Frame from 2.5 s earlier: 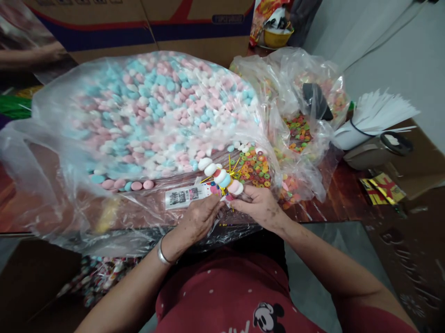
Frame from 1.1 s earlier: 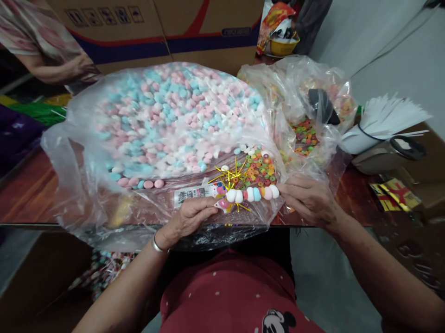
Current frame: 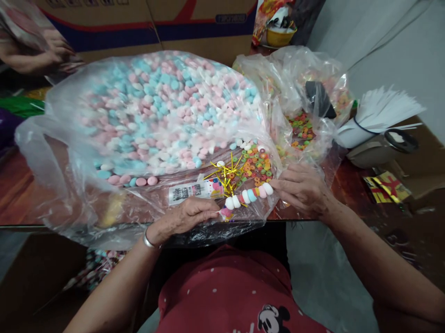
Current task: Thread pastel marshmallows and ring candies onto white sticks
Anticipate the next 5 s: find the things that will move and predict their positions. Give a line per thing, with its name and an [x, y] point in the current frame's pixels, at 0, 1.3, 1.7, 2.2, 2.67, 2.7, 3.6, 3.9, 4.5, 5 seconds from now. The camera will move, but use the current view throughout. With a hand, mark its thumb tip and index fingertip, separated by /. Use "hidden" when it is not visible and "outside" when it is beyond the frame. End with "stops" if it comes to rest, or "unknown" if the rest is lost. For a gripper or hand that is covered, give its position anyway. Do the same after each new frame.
marshmallow and ring candy skewer: [249, 196] [239, 192] [235, 190] [257, 180] [252, 192] [252, 192] [246, 205] [244, 203] [248, 213] [249, 227]
clear printed candy wrapper: [214, 215] [214, 186] [213, 187] [210, 194] [212, 202] [212, 202] [219, 216] [218, 215] [224, 239] [234, 244]
left hand: [218, 215]/[219, 222] [220, 194]/[225, 198] [220, 193]/[225, 199] [212, 200]/[222, 196] [216, 205]/[225, 202] [217, 206]/[225, 203] [227, 225]/[225, 224] [229, 224]/[227, 221] [249, 232]/[244, 225] [257, 244]/[254, 225]
right hand: [274, 189]/[267, 188] [258, 199]/[253, 196] [247, 197]/[247, 194] [287, 182]/[279, 180] [278, 187]/[274, 185] [278, 188]/[273, 186] [267, 195]/[264, 196] [268, 196]/[265, 197] [266, 202]/[262, 203] [261, 217]/[265, 217]

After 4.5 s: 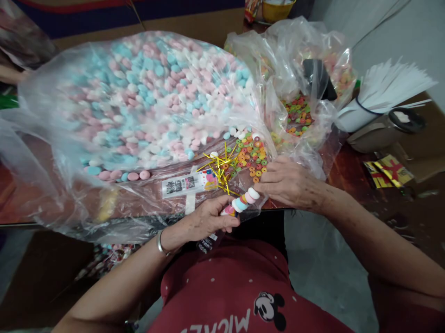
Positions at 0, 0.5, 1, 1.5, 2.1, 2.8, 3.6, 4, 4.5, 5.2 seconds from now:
marshmallow and ring candy skewer: [241, 203] [242, 217] [237, 229] [227, 228] [228, 226] [215, 213] [209, 193] [208, 195] [209, 191] [213, 185]
clear printed candy wrapper: [217, 229] [228, 234] [228, 246] [218, 240] [210, 242] [200, 214] [194, 180] [194, 181] [190, 179] [197, 166]
left hand: [242, 222]/[238, 215] [251, 233]/[248, 215] [244, 259]/[238, 244] [230, 267]/[219, 252] [227, 253]/[220, 243] [215, 185]/[223, 185] [191, 162]/[194, 170] [187, 162]/[194, 171] [192, 168]/[201, 175] [202, 178]/[211, 179]
right hand: [259, 191]/[256, 192] [253, 207]/[258, 206] [249, 212]/[258, 216] [236, 209]/[241, 209] [235, 210]/[249, 211] [239, 211]/[248, 222] [224, 215]/[227, 224] [226, 215]/[223, 225] [227, 212]/[226, 219] [224, 206]/[222, 214]

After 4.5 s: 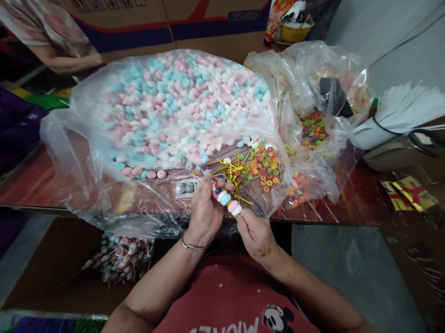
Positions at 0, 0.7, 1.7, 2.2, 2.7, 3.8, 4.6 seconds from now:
marshmallow and ring candy skewer: [222, 196] [226, 190] [209, 181] [208, 190] [207, 189] [218, 183] [227, 181]
clear printed candy wrapper: [207, 182] [214, 170] [202, 170] [204, 187] [202, 184] [214, 178] [227, 179]
left hand: [210, 173]/[216, 180] [219, 183]/[225, 184] [222, 177]/[223, 176] [196, 163]/[203, 164] [202, 160]/[201, 173] [225, 181]/[230, 183] [234, 203]/[232, 220]
right hand: [237, 218]/[236, 225] [235, 212]/[232, 220] [234, 217]/[232, 227] [235, 218]/[232, 229] [238, 217]/[234, 222] [233, 207]/[231, 218] [231, 230]/[228, 234]

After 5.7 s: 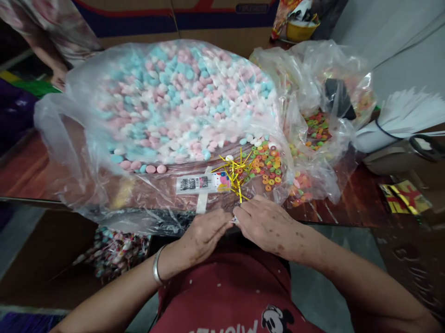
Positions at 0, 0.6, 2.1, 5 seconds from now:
marshmallow and ring candy skewer: [232, 221] [213, 170] [248, 181] [154, 198]
clear printed candy wrapper: [232, 221] [214, 168] [249, 180] [151, 194]
left hand: [228, 224]/[231, 231] [208, 187]/[207, 196] [235, 191]/[229, 201] [166, 204]/[170, 202]
right hand: [240, 219]/[241, 225] [241, 189]/[242, 192] [236, 198]/[231, 198] [174, 225]/[172, 230]

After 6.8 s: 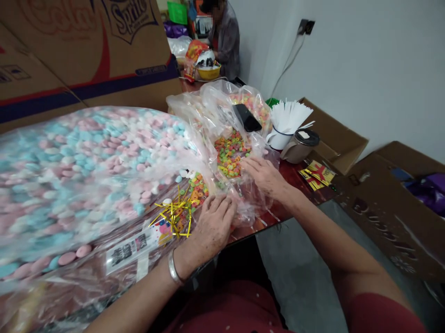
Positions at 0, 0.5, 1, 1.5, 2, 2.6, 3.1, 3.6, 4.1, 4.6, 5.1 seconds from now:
clear plastic bag of ring candies: [234, 155] [237, 164] [229, 154] [235, 156] stops
bunch of white sticks: hidden hidden hidden hidden hidden hidden hidden hidden [283, 117] [242, 159] [150, 255]
left hand: [229, 221]/[237, 206] [229, 217]/[235, 205] [229, 216]/[232, 206] [223, 216]/[225, 212] [240, 210]/[245, 197] [239, 209]/[244, 194] [221, 225]/[229, 210] [192, 239]/[198, 226] [188, 240]/[194, 228] [178, 239]/[188, 238] [152, 218]/[164, 225]
right hand: [252, 174]/[242, 167] [267, 183]/[266, 184] [243, 142]/[241, 144] [272, 185]/[268, 185] [269, 162]/[264, 149] [266, 140]/[262, 140] [270, 121]/[275, 113] [277, 110]/[275, 112] [284, 104]/[280, 109] unknown

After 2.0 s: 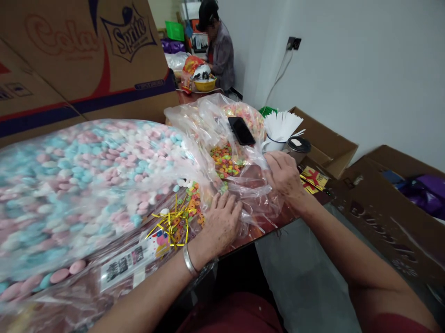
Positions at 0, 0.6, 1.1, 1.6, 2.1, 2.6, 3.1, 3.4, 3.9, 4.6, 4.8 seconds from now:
bunch of white sticks: hidden hidden hidden hidden [275, 125] [238, 167] [147, 267] [111, 259] [156, 261] [160, 263] [160, 263]
left hand: [238, 217]/[242, 204] [236, 216]/[240, 201] [218, 234]/[226, 218] [189, 249]/[195, 236] [186, 250]/[192, 237] [175, 250]/[185, 248] [149, 229]/[162, 236] [127, 230]/[126, 248] [159, 258]/[175, 259] [170, 263]/[184, 260] [170, 262]/[182, 259]
right hand: [264, 169]/[259, 157] [260, 148]/[257, 148] [263, 130]/[268, 122] [269, 119]/[268, 121] [276, 113]/[273, 118] unknown

